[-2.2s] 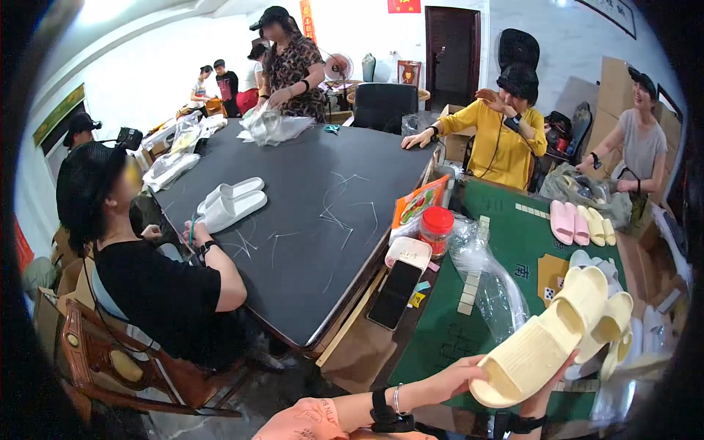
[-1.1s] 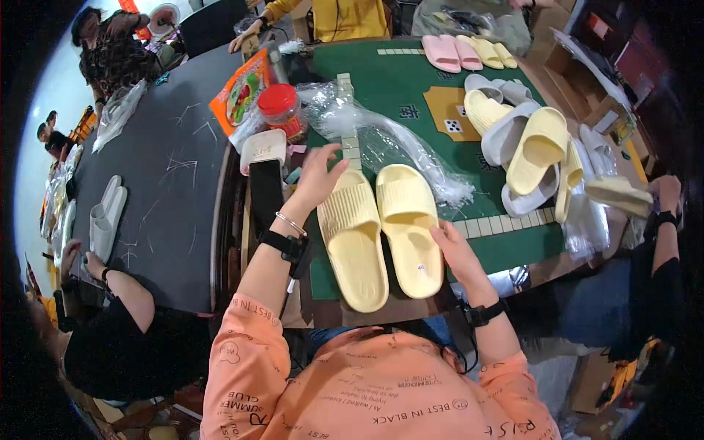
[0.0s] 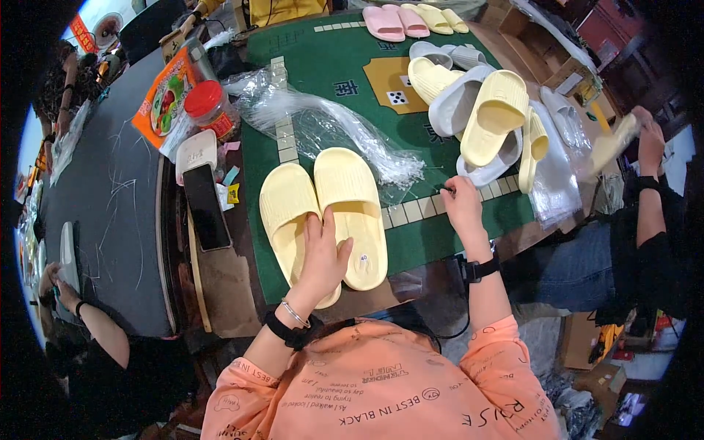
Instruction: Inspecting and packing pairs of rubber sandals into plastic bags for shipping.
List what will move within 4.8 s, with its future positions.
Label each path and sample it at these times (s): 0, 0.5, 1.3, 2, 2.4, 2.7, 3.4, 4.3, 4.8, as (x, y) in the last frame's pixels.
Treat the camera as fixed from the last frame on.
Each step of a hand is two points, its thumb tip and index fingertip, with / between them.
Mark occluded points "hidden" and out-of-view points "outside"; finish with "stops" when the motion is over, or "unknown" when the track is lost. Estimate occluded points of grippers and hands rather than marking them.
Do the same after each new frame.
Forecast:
pale yellow rubber sandal: (295, 229) (296, 229) (290, 238) (290, 238) (290, 238) (290, 238) (313, 239) (310, 234) (310, 234)
thin clear plastic tie: (436, 188) (475, 224) (393, 255) (345, 247) (332, 271) (312, 244) (307, 205) (337, 187) (335, 164)
left hand: (348, 243)/(328, 211) (351, 243)/(331, 211) (374, 266)/(383, 263) (338, 261)/(335, 250) (247, 228)/(220, 204) (283, 166)/(284, 159) (310, 169)/(305, 172) (322, 151)/(324, 154) (332, 151)/(337, 159)
right hand: (446, 191)/(450, 184) (504, 261)/(506, 262) (406, 263)/(411, 258) (349, 242)/(346, 247) (334, 266)/(335, 276) (321, 240)/(316, 248) (301, 210)/(295, 216) (367, 237)/(358, 228) (340, 218)/(341, 211)

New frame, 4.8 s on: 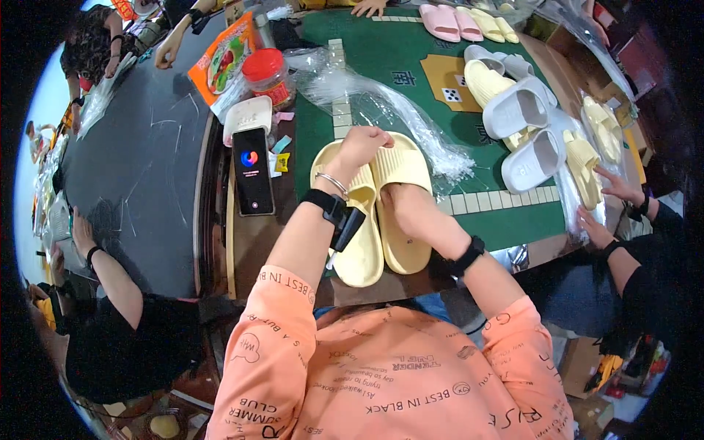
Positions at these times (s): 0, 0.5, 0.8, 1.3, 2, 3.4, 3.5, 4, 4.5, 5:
thin clear plastic tie: (388, 147) (368, 129) (367, 131) (364, 130) (364, 134) (370, 137) stops
left hand: (386, 135)/(389, 144) (361, 122)/(372, 125) (359, 126)/(364, 126) (356, 127)/(362, 125) (359, 131)/(360, 127) (367, 134)/(369, 135) stops
right hand: (388, 200)/(390, 194) (370, 132)/(373, 129) (371, 131)/(373, 133) (370, 133)/(373, 134) (369, 135)/(372, 137) (374, 136)/(377, 140) stops

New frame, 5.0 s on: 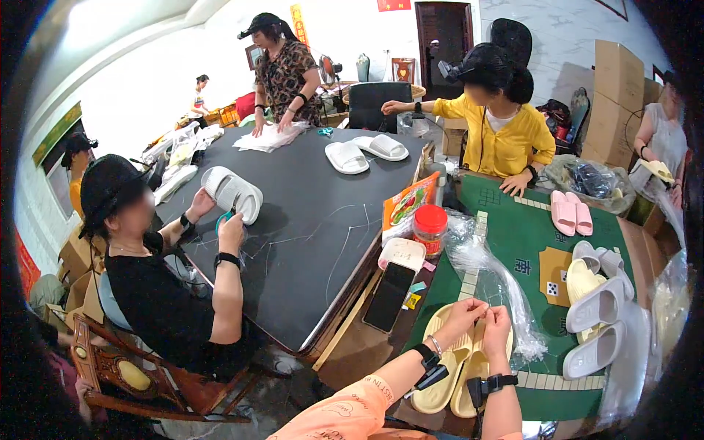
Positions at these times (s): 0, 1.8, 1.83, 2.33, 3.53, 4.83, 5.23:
pale yellow rubber sandal: (442, 360) (436, 360) (435, 361) (543, 327) (607, 313) stops
pale yellow rubber sandal: (476, 365) (484, 359) (483, 361) (584, 336) (617, 354) stops
left hand: (485, 306)/(487, 308) (495, 310)/(504, 286) (506, 321)/(517, 292) unknown
right hand: (489, 311)/(488, 314) (448, 371)/(453, 355) (445, 370)/(450, 354) (556, 337)/(559, 326) (550, 375)/(542, 362) (533, 379)/(546, 359) (504, 348)/(524, 330)

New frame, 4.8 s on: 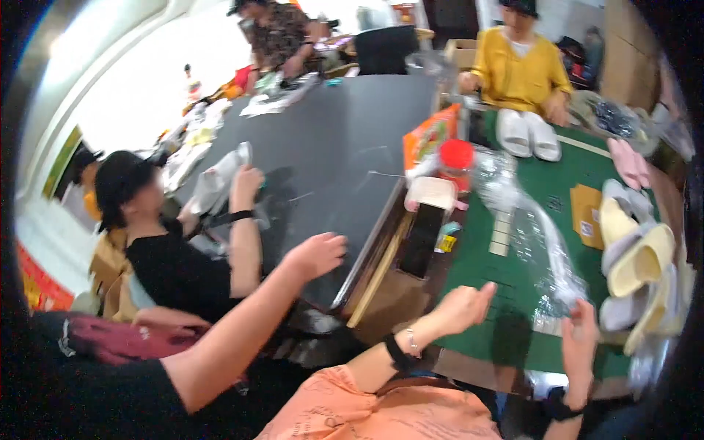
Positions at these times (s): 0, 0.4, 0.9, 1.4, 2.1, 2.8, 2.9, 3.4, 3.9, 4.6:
left hand: (493, 288)/(477, 320) (513, 299)/(516, 270) (521, 296)/(531, 271) (519, 293)/(527, 270) (516, 285)/(519, 258) (430, 266)/(418, 238) (421, 260)/(399, 236) (422, 262)/(391, 235) (435, 247)/(405, 230) (519, 312)/(523, 284)
right hand: (569, 324)/(581, 302) (538, 290)/(556, 269) (538, 303)/(554, 276) (558, 327)/(580, 311) (565, 317)/(574, 304) (577, 320)/(580, 316) (577, 319)/(579, 316) (576, 318)/(577, 316) (574, 324)/(577, 322) (573, 324)/(577, 316)

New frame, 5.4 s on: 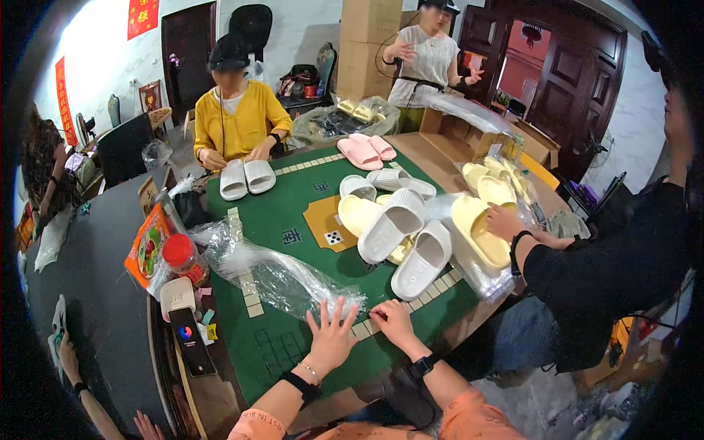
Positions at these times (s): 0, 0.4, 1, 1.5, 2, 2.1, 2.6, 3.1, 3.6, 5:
thin clear plastic tie: (365, 312) (364, 311) (371, 311) (368, 311) (372, 311) (373, 315) (442, 326) (517, 337) (473, 340) (345, 341)
left hand: (356, 339)/(354, 308) (358, 338)/(363, 312) (360, 329)/(373, 305) (364, 322)/(371, 298) (349, 316)/(357, 295) (346, 317)/(355, 296) (344, 317)/(353, 298) (353, 324)/(354, 301) (353, 336)/(368, 319) (333, 347)/(327, 349)
right hand: (373, 316)/(375, 314) (372, 315)/(374, 315) (374, 314)/(374, 313) (373, 315)/(374, 311) (388, 314)/(386, 319) (394, 314)/(394, 323) (518, 314)/(510, 325) (572, 344)/(558, 349) (532, 348)/(518, 347) (366, 342)/(368, 339)

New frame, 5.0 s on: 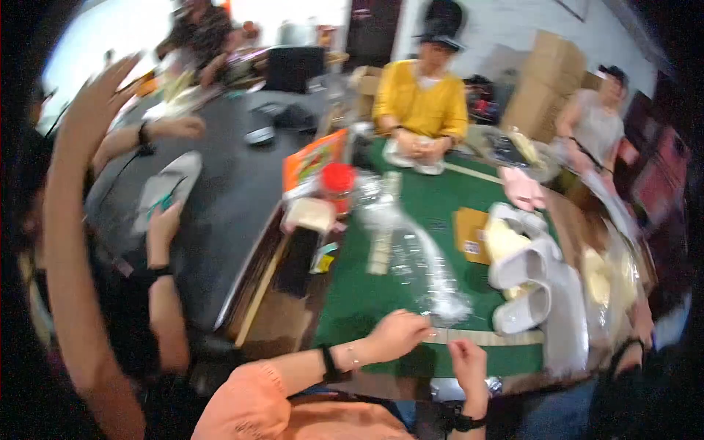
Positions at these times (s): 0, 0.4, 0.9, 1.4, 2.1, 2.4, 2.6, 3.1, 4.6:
thin clear plastic tie: (440, 335) (421, 355) (408, 347) (408, 338) (414, 344) (414, 344) (414, 345) (437, 329) hidden
white rubber sandal: (157, 201) (157, 201) (157, 201) (157, 201) (157, 201) (157, 203) (155, 202) (279, 223) (368, 326)
white rubber sandal: (179, 175) (179, 175) (179, 175) (179, 175) (179, 175) (176, 187) (175, 185) (324, 171) (415, 331)
left hand: (431, 335)/(423, 334) (408, 339)/(399, 341) (408, 347)/(402, 345) (380, 315)/(370, 319) (192, 213)/(182, 224) (155, 213)/(165, 226) (151, 215)/(160, 216) (245, 269)/(258, 260) (363, 273)/(361, 270)
right hand: (453, 346)/(454, 345) (447, 358)/(450, 351) (412, 354)/(412, 349) (417, 349)/(417, 349) (422, 350)/(420, 349) (424, 351)/(422, 352) (422, 350)/(421, 350) (438, 337)/(436, 333) (433, 351)/(421, 362)

